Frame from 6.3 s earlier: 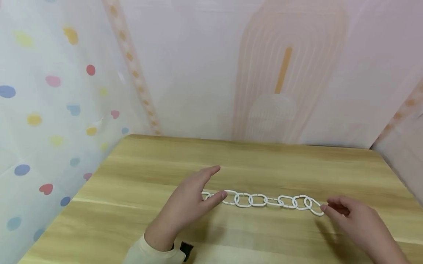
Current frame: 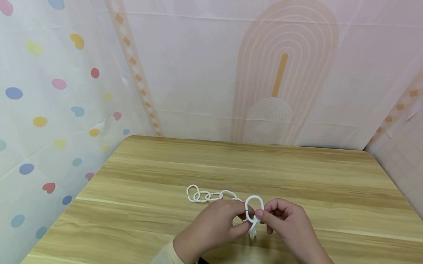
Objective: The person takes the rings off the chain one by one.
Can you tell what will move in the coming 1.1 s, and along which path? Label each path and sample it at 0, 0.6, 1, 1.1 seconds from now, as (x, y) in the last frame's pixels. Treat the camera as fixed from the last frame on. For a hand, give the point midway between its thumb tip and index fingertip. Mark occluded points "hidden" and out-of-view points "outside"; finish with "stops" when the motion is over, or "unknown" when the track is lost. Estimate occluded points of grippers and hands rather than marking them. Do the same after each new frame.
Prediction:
white plastic ring: (254, 208) (257, 205) (261, 202) (261, 202)
white plastic ring: (253, 224) (255, 222) (254, 216) (253, 214)

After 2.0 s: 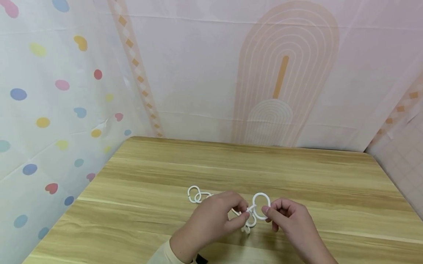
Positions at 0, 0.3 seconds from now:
white plastic ring chain: (237, 213) (231, 201)
left hand: (236, 213) (242, 226)

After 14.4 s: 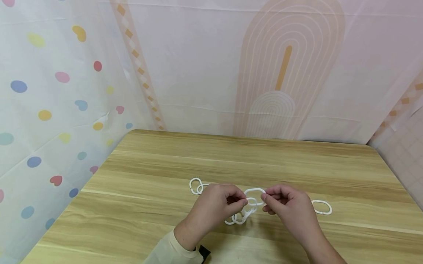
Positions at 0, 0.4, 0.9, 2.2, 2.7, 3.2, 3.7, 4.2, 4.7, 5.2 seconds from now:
white plastic ring chain: (235, 217) (237, 218) (237, 221) (238, 223) (237, 224) (236, 220) (237, 220) (237, 221) (239, 228) hidden
left hand: (235, 201) (235, 203) (237, 207) (234, 209) (234, 210) (234, 203) (233, 205) (235, 207) (236, 207) unknown
right hand: (251, 195) (252, 195) (251, 197) (246, 204) (242, 203) (248, 198) (250, 198) (248, 198) (250, 195) unknown

